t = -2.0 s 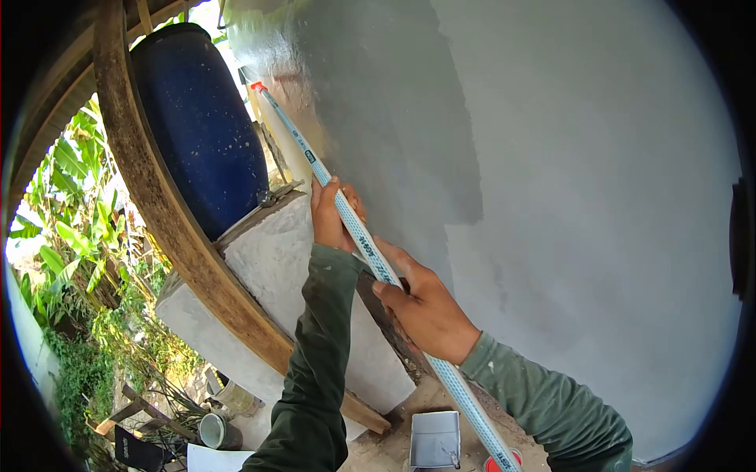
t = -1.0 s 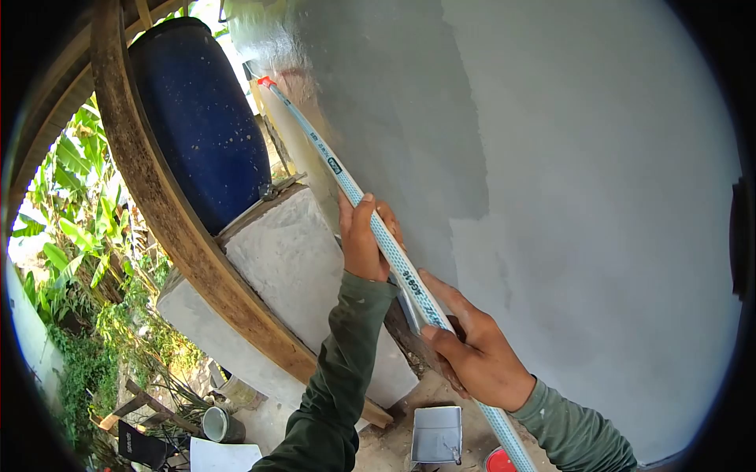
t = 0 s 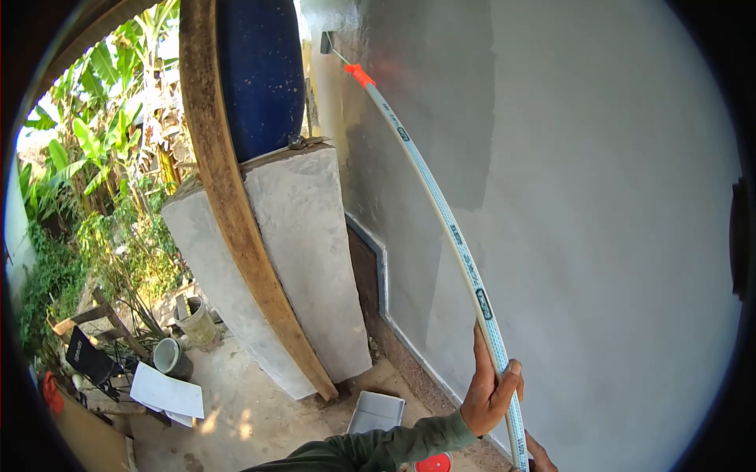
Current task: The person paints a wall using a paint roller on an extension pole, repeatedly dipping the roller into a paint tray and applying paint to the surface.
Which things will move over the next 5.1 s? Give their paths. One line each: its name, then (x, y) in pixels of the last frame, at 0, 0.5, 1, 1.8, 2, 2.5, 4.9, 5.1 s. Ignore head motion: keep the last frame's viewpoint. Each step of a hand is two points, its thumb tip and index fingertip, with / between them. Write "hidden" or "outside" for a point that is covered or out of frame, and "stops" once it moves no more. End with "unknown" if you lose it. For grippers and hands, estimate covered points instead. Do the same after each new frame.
paint roller on extension pole: (458, 242) (437, 248) (419, 253) (361, 196) (344, 168) (329, 153) outside outside

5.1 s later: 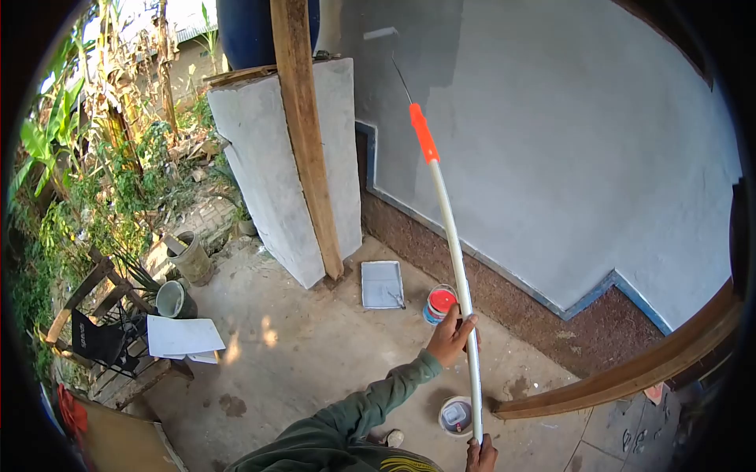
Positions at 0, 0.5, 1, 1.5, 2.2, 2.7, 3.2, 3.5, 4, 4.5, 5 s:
paint roller on extension pole: (459, 271) (457, 303) (444, 344) (409, 394) (390, 402) (388, 374) (389, 374) (394, 396) (388, 372) (388, 391) (391, 399)
left hand: (476, 317)/(470, 318) (462, 281)/(462, 286) (451, 356)/(445, 360) (420, 419)/(414, 421) (400, 430)/(396, 431) (355, 422)/(355, 423) (331, 421)/(331, 421) (333, 423)/(333, 423) (327, 418)/(327, 418) (319, 424)/(320, 424) (321, 417)/(321, 417)
right hand: (473, 440)/(474, 438) (446, 429)/(448, 432) outside outside outside (398, 449)/(403, 441) (402, 447)/(407, 439) outside/(416, 465) (403, 446)/(406, 439) (407, 466)/(410, 458) outside/(413, 470)

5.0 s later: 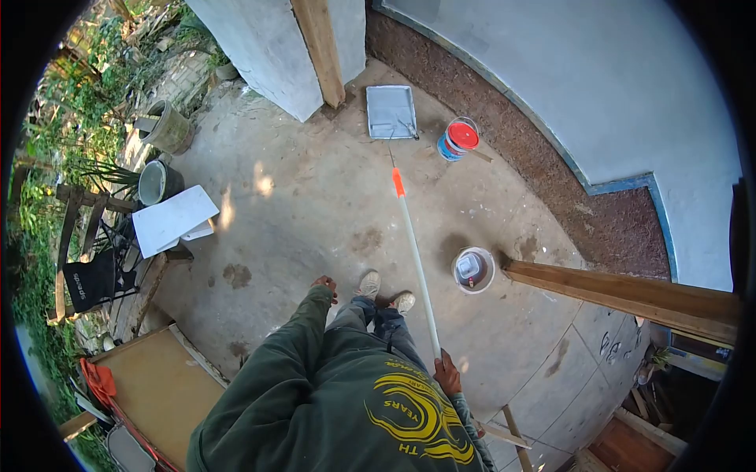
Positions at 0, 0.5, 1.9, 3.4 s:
paint roller on extension pole: (417, 257) (416, 224) (417, 229) (415, 235)
right hand: (437, 359)/(440, 349) (436, 317)/(439, 307) (435, 324)/(438, 313) (433, 334)/(433, 327)

